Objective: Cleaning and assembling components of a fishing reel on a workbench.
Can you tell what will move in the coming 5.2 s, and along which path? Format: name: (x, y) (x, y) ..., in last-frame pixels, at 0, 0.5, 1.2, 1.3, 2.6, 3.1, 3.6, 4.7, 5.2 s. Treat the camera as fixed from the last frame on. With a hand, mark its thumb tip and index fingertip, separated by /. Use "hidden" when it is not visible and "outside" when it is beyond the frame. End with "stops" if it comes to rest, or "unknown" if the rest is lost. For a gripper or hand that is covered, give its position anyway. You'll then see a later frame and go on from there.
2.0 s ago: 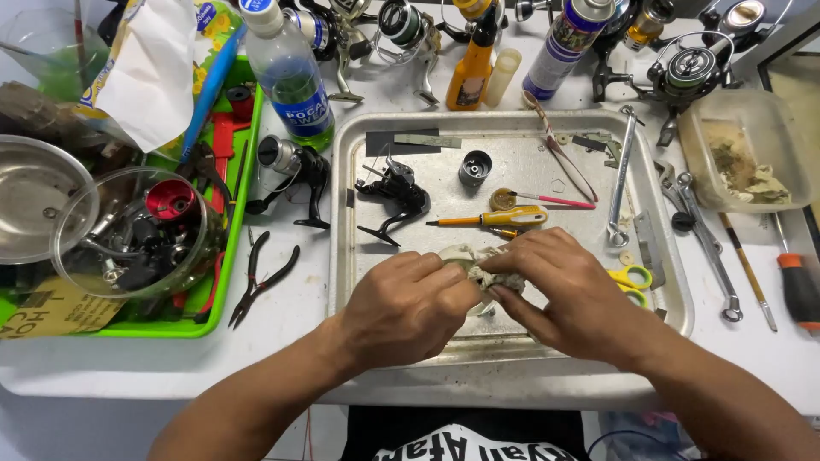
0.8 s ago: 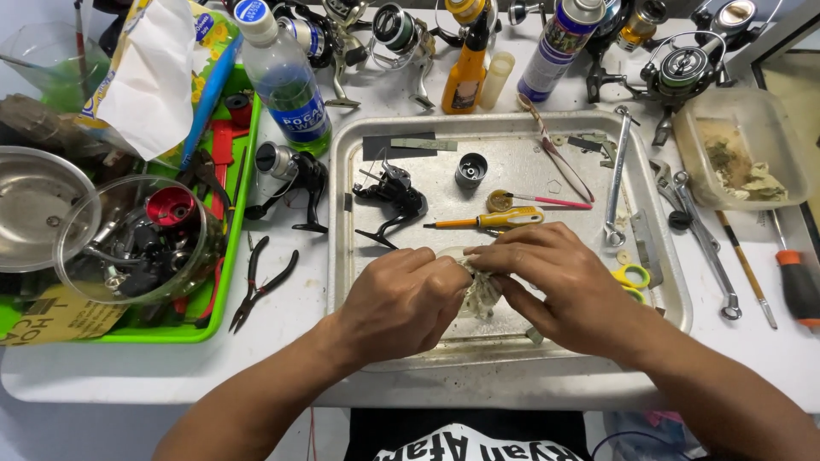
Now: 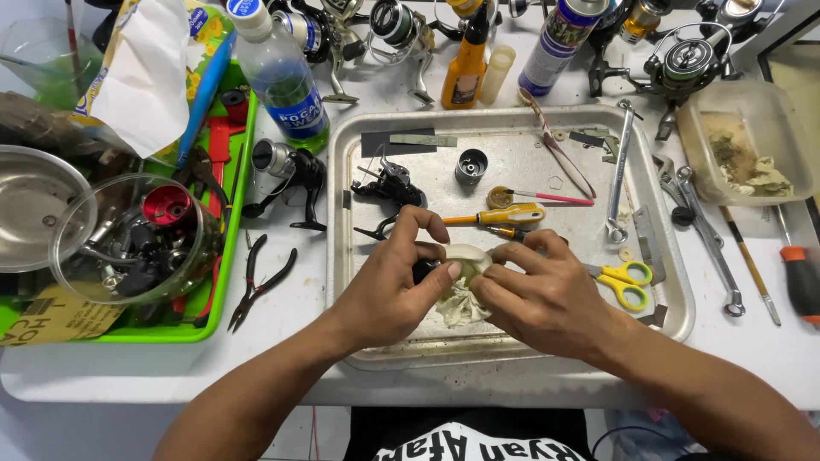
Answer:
chrome reel handle with black knob: (427, 269) (470, 282) (480, 287) (456, 255) (482, 269) (475, 266) (487, 293) (479, 321) (480, 307)
dirty crumpled white rag: (463, 305) (491, 288) (498, 317) (501, 300) (485, 289) (491, 277) (508, 281) (500, 305) (539, 258)
left hand: (453, 266)/(446, 240) (469, 296)/(461, 255) (454, 289)/(457, 282) (448, 264)/(447, 258) (471, 278)/(469, 279) (470, 278)/(472, 275) (475, 286)/(484, 312) (475, 299)/(479, 330) (467, 301)/(480, 321)
right hand: (476, 291)/(476, 286) (495, 251)/(492, 293) (500, 287)/(479, 290) (503, 269)/(486, 252) (492, 274)/(492, 261) (501, 274)/(493, 252) (517, 276)/(515, 243) (504, 298)/(502, 278) (553, 237)/(537, 232)

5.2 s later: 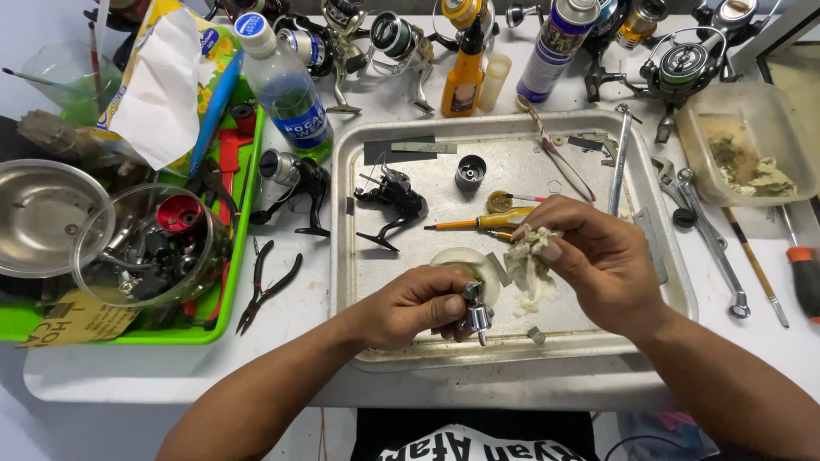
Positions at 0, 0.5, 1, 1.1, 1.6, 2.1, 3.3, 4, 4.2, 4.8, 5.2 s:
chrome reel handle with black knob: (475, 309) (478, 273) (476, 278) (475, 276) (456, 273) (446, 297) (453, 323) (472, 323) (473, 304) (458, 357) (459, 353)
dirty crumpled white rag: (532, 260) (490, 282) (496, 274) (494, 274) (487, 256) (471, 278) (466, 322) (478, 312) (488, 268) (474, 288) (467, 261)
left hand: (463, 303)/(476, 322) (475, 285)/(482, 290) (468, 290)/(474, 288) (467, 288)/(471, 290) (445, 259)/(465, 241) (441, 268)/(452, 250) (452, 283)/(448, 265) (440, 282)/(433, 263) (431, 264)/(439, 241) (475, 294)/(475, 295) (466, 279)/(475, 242)
right hand: (544, 240)/(529, 234) (494, 284)/(475, 255) (493, 281)/(491, 263) (487, 277)/(495, 265) (496, 238)/(491, 274) (463, 289)/(464, 251) (470, 325)/(449, 304) (493, 309)/(476, 303) (509, 259)/(481, 256) (487, 289)/(482, 278) (485, 274)/(470, 247)

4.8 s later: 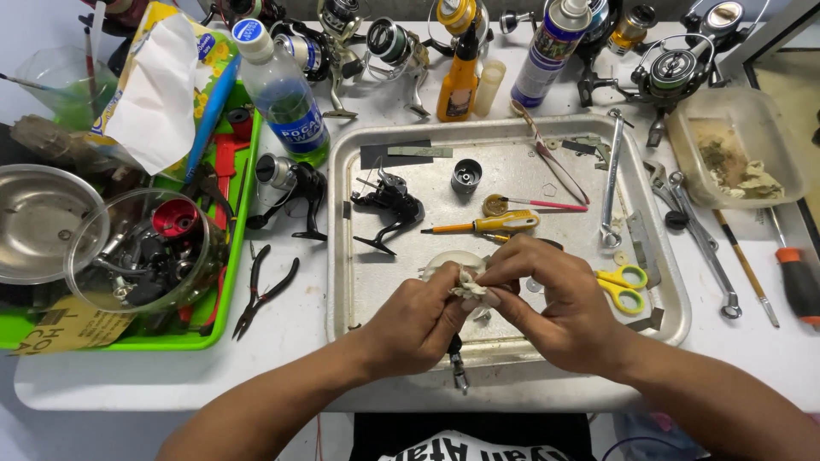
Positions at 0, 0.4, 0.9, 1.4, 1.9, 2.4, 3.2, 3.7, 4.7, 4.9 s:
chrome reel handle with black knob: (456, 360) (457, 355) (434, 311) (427, 327) (456, 272) (471, 262) (475, 280) (473, 276) (490, 273) (488, 274)
dirty crumpled white rag: (471, 291) (465, 264) (449, 296) (448, 341) (486, 269) (483, 231) (563, 256) (569, 325) hidden hidden
left hand: (473, 297)/(472, 298) (464, 282)/(472, 245) (392, 223)/(399, 189) (408, 248)/(394, 216) (419, 240)/(433, 234) (463, 280)/(459, 284) (467, 281)/(476, 273) (465, 278)/(465, 280) (479, 294)/(483, 269) (480, 291)/(482, 275)
right hand: (485, 292)/(479, 280) (482, 276)/(467, 250) (463, 296)/(444, 290) (436, 361)/(442, 344) (493, 293)/(492, 270) (497, 289)/(490, 239) (539, 235)/(551, 262) (526, 285)/(535, 279) (509, 278)/(502, 266) (509, 278)/(497, 261)

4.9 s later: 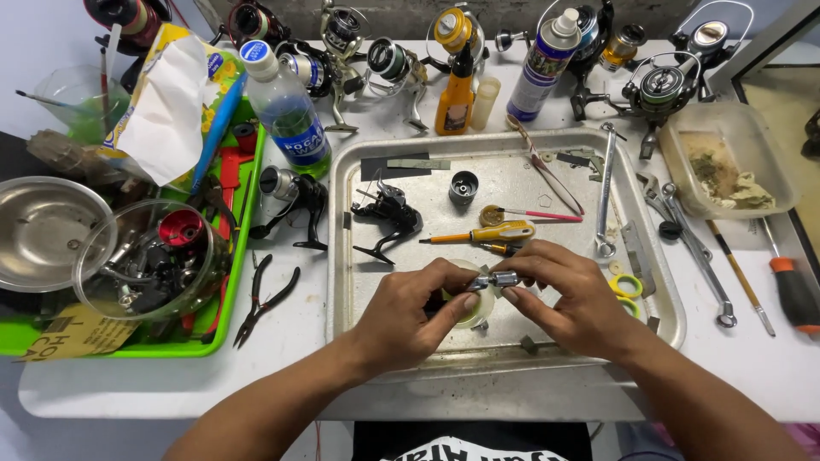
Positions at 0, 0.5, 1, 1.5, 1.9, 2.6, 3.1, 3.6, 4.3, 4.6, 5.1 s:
chrome reel handle with black knob: (484, 282) (481, 290) (483, 288) (479, 284) (481, 279) (479, 283) (480, 284) (485, 297) (469, 300) (469, 290) (474, 296)
left hand: (476, 298)/(478, 282) (470, 298)/(475, 293) (476, 303)/(479, 290) (471, 299)/(477, 280) (471, 297)/(476, 281) (469, 298)/(474, 286) (477, 300)/(478, 290) (482, 315)/(476, 299) (488, 316)/(476, 303) (484, 297)/(485, 300) (481, 301)/(498, 283)
right hand: (504, 286)/(492, 269) (500, 293)/(492, 276) (498, 293)/(498, 274) (492, 293)/(492, 277) (499, 290)/(499, 279) (492, 290)/(488, 273) (493, 289)/(489, 270) (491, 304)/(494, 283) (482, 304)/(481, 284) (499, 297)/(500, 278) (500, 299)/(498, 295)

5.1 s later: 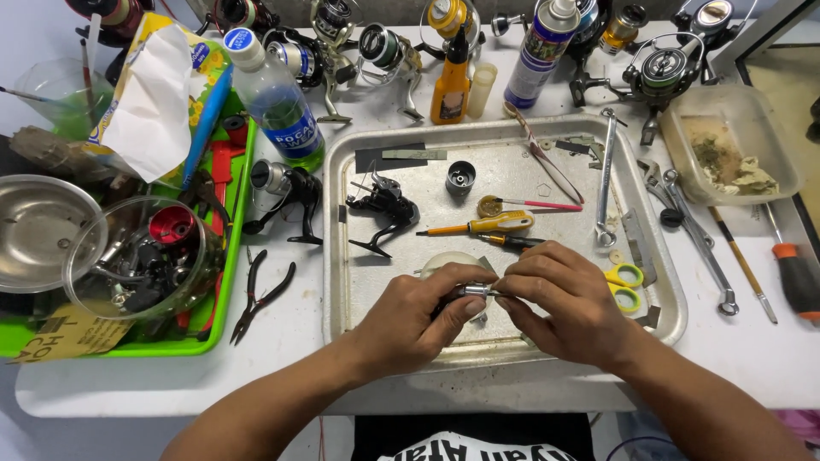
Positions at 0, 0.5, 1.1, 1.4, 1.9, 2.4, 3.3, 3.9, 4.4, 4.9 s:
chrome reel handle with black knob: (470, 291) (460, 271) (459, 266) (447, 262) (458, 279) (453, 277) (448, 266) (437, 261) (440, 260) (446, 270)
dirty crumpled white rag: hidden (567, 324) (569, 261) (458, 266) (474, 289) (465, 284) (467, 271) (493, 261) (464, 276) (484, 279)
left hand: (478, 296)/(495, 277) (464, 282)/(469, 279) (459, 276)/(458, 287) (450, 273)/(444, 275) (460, 288)/(453, 285) (461, 289)/(449, 284) (463, 287)/(446, 263) (437, 267)/(436, 265) (445, 268)/(444, 263) (465, 287)/(444, 277)
right hand: (497, 293)/(494, 289) (526, 291)/(529, 255) (575, 272)/(572, 239) (461, 272)/(459, 250) (479, 274)/(469, 281) (471, 269)/(462, 278) (469, 259)/(459, 262) (498, 243)/(487, 230) (472, 273)/(458, 254) (491, 273)/(472, 256)

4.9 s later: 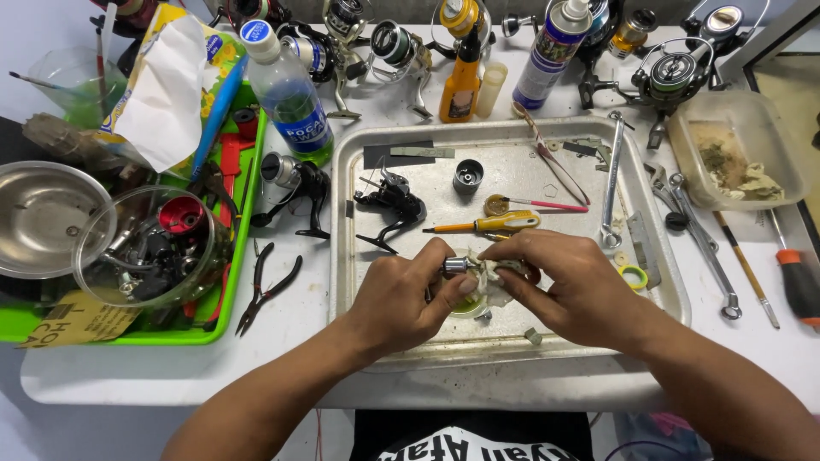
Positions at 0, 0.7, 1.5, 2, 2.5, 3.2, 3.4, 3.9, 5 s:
chrome reel handle with black knob: (454, 265) (460, 276) (461, 277) (460, 277) (460, 281) (460, 283) (460, 269) (455, 267) (469, 268)
dirty crumpled white rag: (493, 274) (523, 252) (484, 274) (487, 276) (481, 283) (481, 286) (485, 270) (573, 332) hidden
left hand: (473, 282)/(451, 273) (479, 289)/(453, 282) (470, 288)/(447, 283) (468, 289)/(451, 283) (468, 308)/(454, 283) (462, 296)/(458, 287) (464, 283)/(454, 278) (466, 285)/(451, 287) (465, 278)/(467, 278)
right hand: (499, 269)/(480, 252) (531, 230)/(517, 214) (495, 285)/(489, 263) (483, 294)/(480, 264) (472, 292)/(477, 280) (471, 292)/(484, 284) (485, 280)/(488, 268) (555, 316)/(547, 269) (477, 295)/(476, 265)

